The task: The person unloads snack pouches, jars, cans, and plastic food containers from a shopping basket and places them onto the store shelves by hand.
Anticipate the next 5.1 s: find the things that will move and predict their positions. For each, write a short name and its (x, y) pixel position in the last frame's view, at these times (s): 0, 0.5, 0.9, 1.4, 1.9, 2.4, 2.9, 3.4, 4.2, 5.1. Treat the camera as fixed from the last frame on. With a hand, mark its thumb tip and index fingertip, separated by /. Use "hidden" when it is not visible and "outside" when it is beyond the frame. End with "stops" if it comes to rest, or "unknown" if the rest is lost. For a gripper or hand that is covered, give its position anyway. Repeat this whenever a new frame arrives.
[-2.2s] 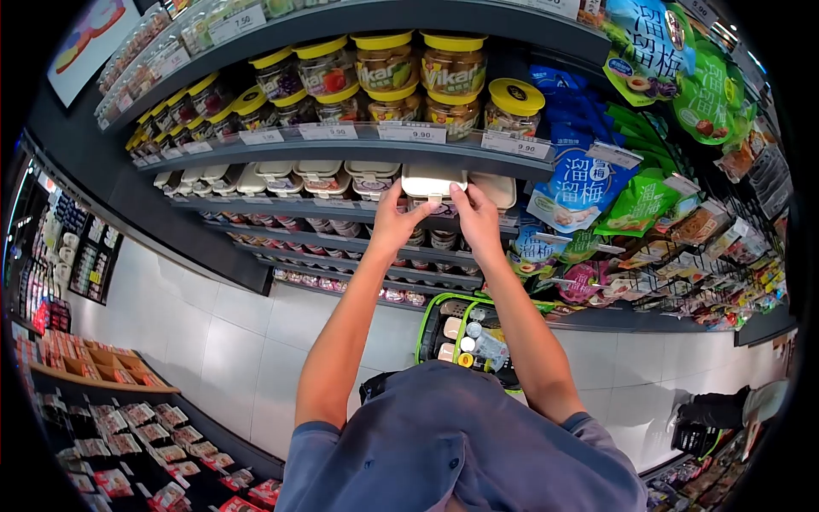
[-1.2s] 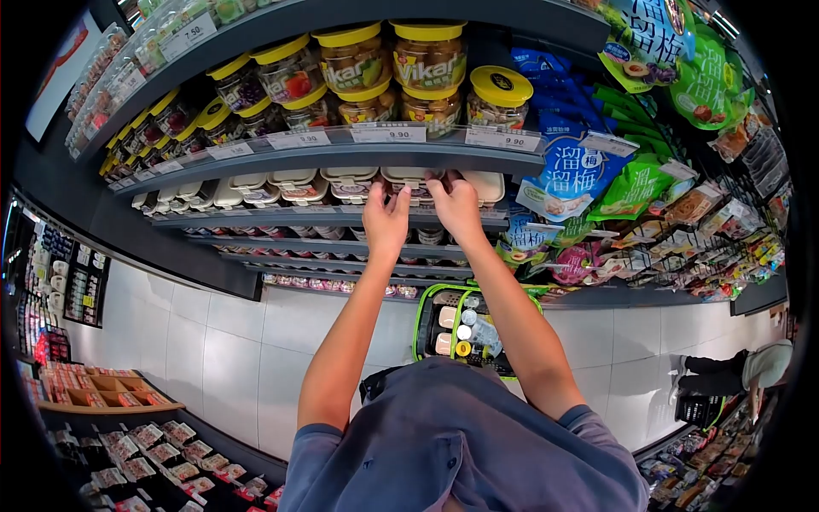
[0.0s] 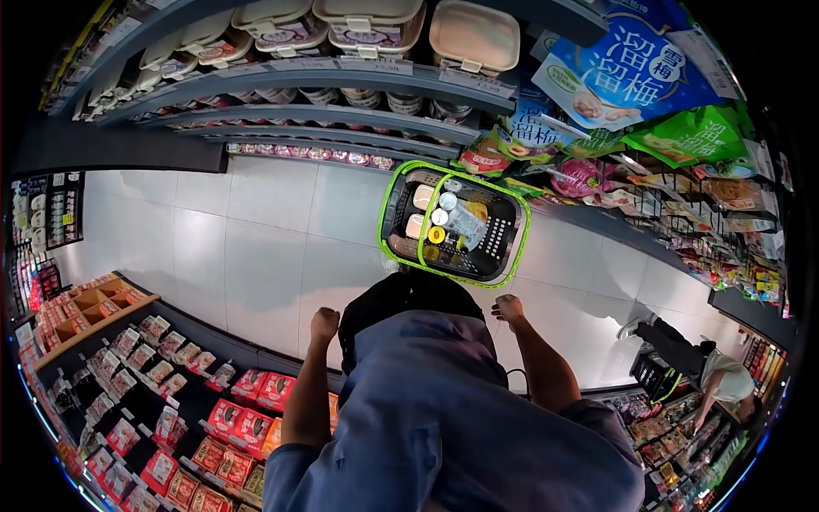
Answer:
yellow-lidded Vikar jar with purple label: (454, 241) (454, 241) (454, 241) (454, 240) (458, 241) (468, 284) (466, 326) (456, 340) (265, 337) (186, 227)
left hand: (339, 313)/(333, 313) (408, 314)/(405, 309) (415, 334)/(414, 327) (410, 325)/(415, 318) (414, 329)/(420, 318) (459, 310)/(437, 278) (486, 349)/(453, 313) (479, 375)/(437, 329) (280, 369)/(257, 322) (200, 258)/(172, 220)
right hand: (497, 298)/(494, 301) (442, 280)/(442, 276) (464, 251)/(470, 248) (454, 245)/(461, 231) (457, 249)/(471, 235) (470, 277)/(480, 277) (497, 324)/(483, 301) (489, 334)/(470, 313) (275, 350)/(276, 324) (197, 245)/(205, 199)

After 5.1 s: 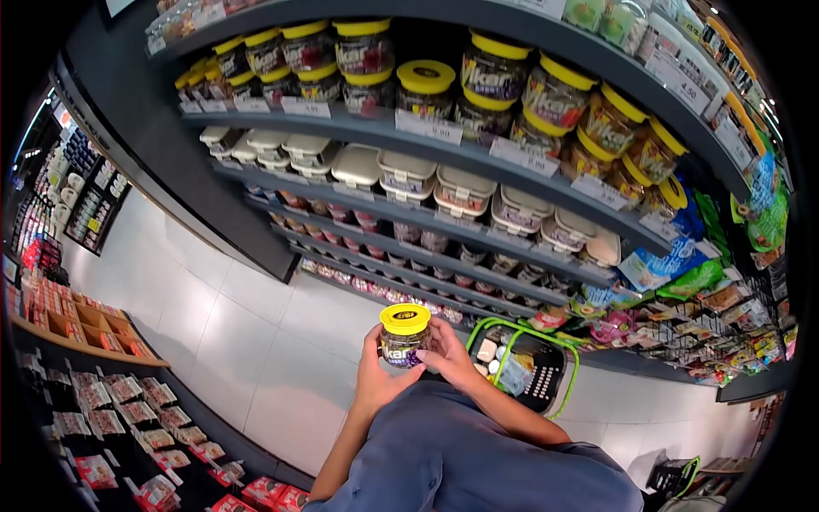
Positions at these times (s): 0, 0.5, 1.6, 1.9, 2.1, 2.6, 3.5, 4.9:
yellow-lidded Vikar jar with purple label: (403, 335) (398, 219) (428, 83) (428, 79) (431, 77) (430, 76) (431, 76) (447, 68)
left hand: (419, 365)/(383, 324) (417, 249)/(374, 192) (441, 95)/(387, 51) (434, 88)/(390, 52) (437, 82)/(395, 50) (431, 83)/(397, 50) (426, 85)/(398, 55) (406, 102)/(395, 64)
right hand: (418, 354)/(424, 317) (419, 247)/(440, 190) (414, 118)/(457, 85) (411, 115)/(456, 83) (406, 113)/(453, 85) (397, 115)/(452, 83) (406, 112)/(453, 82) (421, 122)/(457, 82)

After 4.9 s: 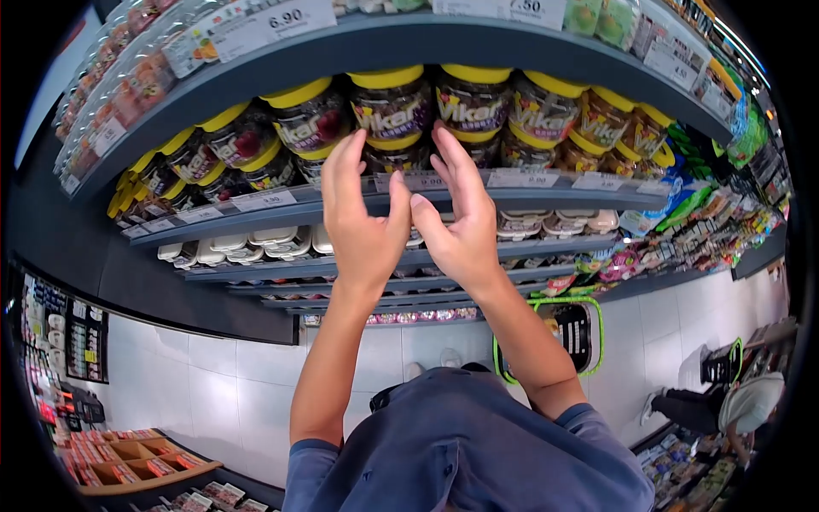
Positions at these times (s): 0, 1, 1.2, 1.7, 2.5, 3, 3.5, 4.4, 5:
clear can with silver lid and black label: hidden (525, 341) (525, 341) (525, 341) (525, 342) (546, 339) (600, 364) (632, 371) (628, 379)
left hand: (393, 175)/(365, 133) (401, 392)/(400, 395) (467, 388)/(466, 389) (544, 414)/(540, 411) (527, 407)/(530, 402) (534, 405)/(535, 402) (604, 381)/(588, 353) (626, 393)/(607, 368) (626, 401)/(618, 375)
right hand: (421, 196)/(447, 133) (550, 411)/(550, 415) (580, 403)/(579, 405) (584, 367)/(583, 366) (514, 346)/(527, 338) (545, 344)/(553, 335) (605, 362)/(598, 353) (639, 388)/(636, 341) (628, 380)/(616, 357)

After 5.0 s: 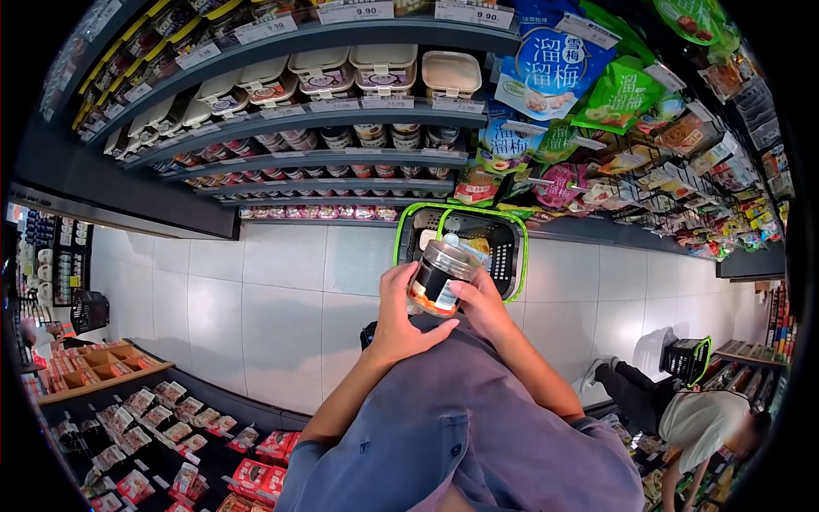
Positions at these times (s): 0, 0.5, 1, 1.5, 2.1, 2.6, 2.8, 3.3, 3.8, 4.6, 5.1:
clear can with silver lid and black label: (442, 279) (421, 284) (453, 278) (495, 258) (466, 214) (447, 147) (448, 139) stops
left hand: (448, 317)/(412, 262) (438, 321)/(403, 264) (466, 309)/(433, 255) (500, 284)/(478, 243) (472, 241)/(450, 205) (448, 169)/(426, 136) (446, 162)/(423, 131) (444, 153)/(424, 131) (444, 154)/(424, 129) (406, 233)/(400, 231) (363, 324)/(357, 327)
right hand: (450, 285)/(449, 252) (445, 280)/(430, 269) (485, 255)/(450, 260) (523, 239)/(491, 251) (486, 205)/(475, 208) (459, 148)/(452, 157) (461, 138)/(456, 146) (454, 146)/(455, 134) (452, 142)/(451, 137) (476, 221)/(472, 217) (510, 334)/(509, 338)

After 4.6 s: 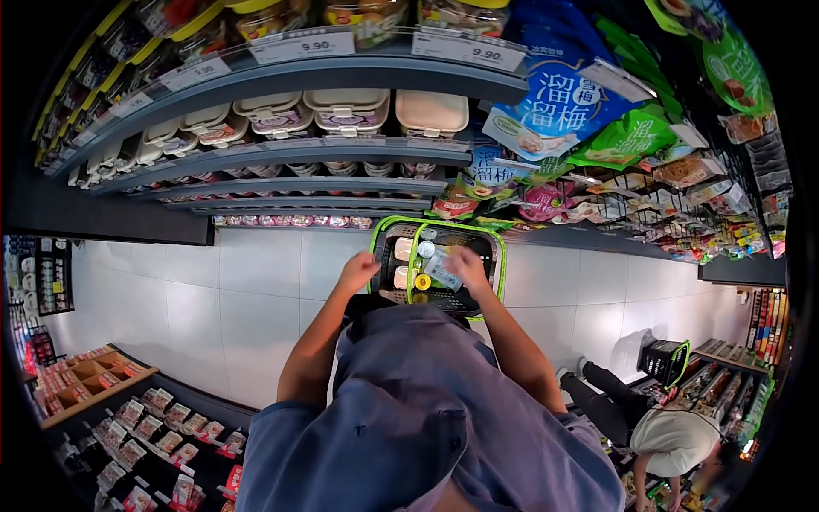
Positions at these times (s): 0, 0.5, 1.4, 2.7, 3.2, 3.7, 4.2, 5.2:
white dried mango pouch: (442, 269) (442, 269) (442, 269) (444, 266) (444, 271) (460, 286) (508, 331) (545, 315)
left hand: (379, 266)/(372, 263) (339, 350)/(333, 352) (423, 365)/(419, 356) (423, 364)/(427, 356) (423, 364)/(427, 356) (437, 351)/(425, 335) (482, 339)/(473, 327) (532, 348)/(526, 326)
right hand: (453, 255)/(449, 250) (485, 356)/(484, 360) (458, 303)/(460, 301) (456, 280)/(465, 279) (459, 278)/(462, 282) (470, 281)/(465, 286) (532, 329)/(521, 318) (555, 356)/(545, 343)

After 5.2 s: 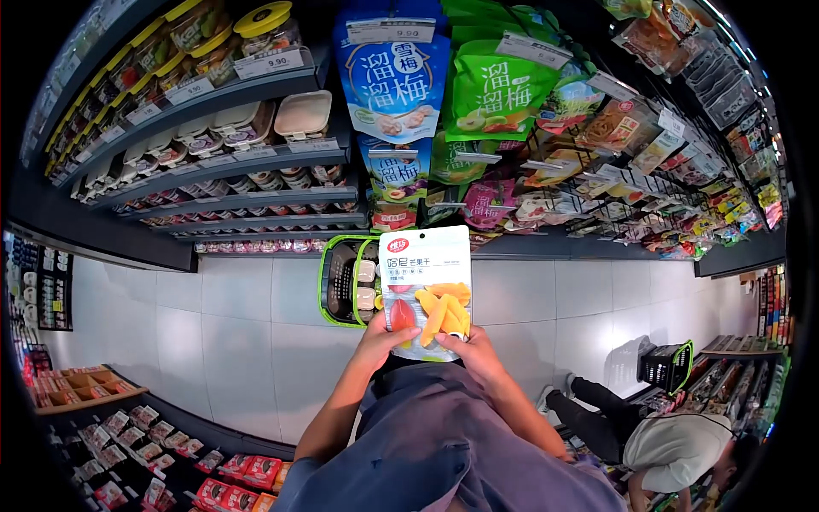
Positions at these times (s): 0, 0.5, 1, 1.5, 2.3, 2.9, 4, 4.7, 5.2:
white dried mango pouch: (426, 292) (533, 288) (627, 260) (644, 245) (698, 217) (686, 225) (666, 208) (668, 204) (663, 198)
left hand: (416, 330)/(414, 309) (512, 322)/(505, 303) (626, 306)/(620, 279) (640, 273)/(632, 262) (684, 250)/(683, 228) (677, 216)/(675, 216) (659, 203)/(654, 202) (666, 192)/(658, 197) (659, 190)/(648, 197)
right hand: (440, 337)/(435, 326) (537, 321)/(526, 315) (617, 308)/(628, 283) (651, 272)/(645, 267) (684, 233)/(682, 232) (686, 230)/(681, 229) (671, 207)/(669, 204) (669, 201)/(666, 200) (667, 196)/(662, 199)

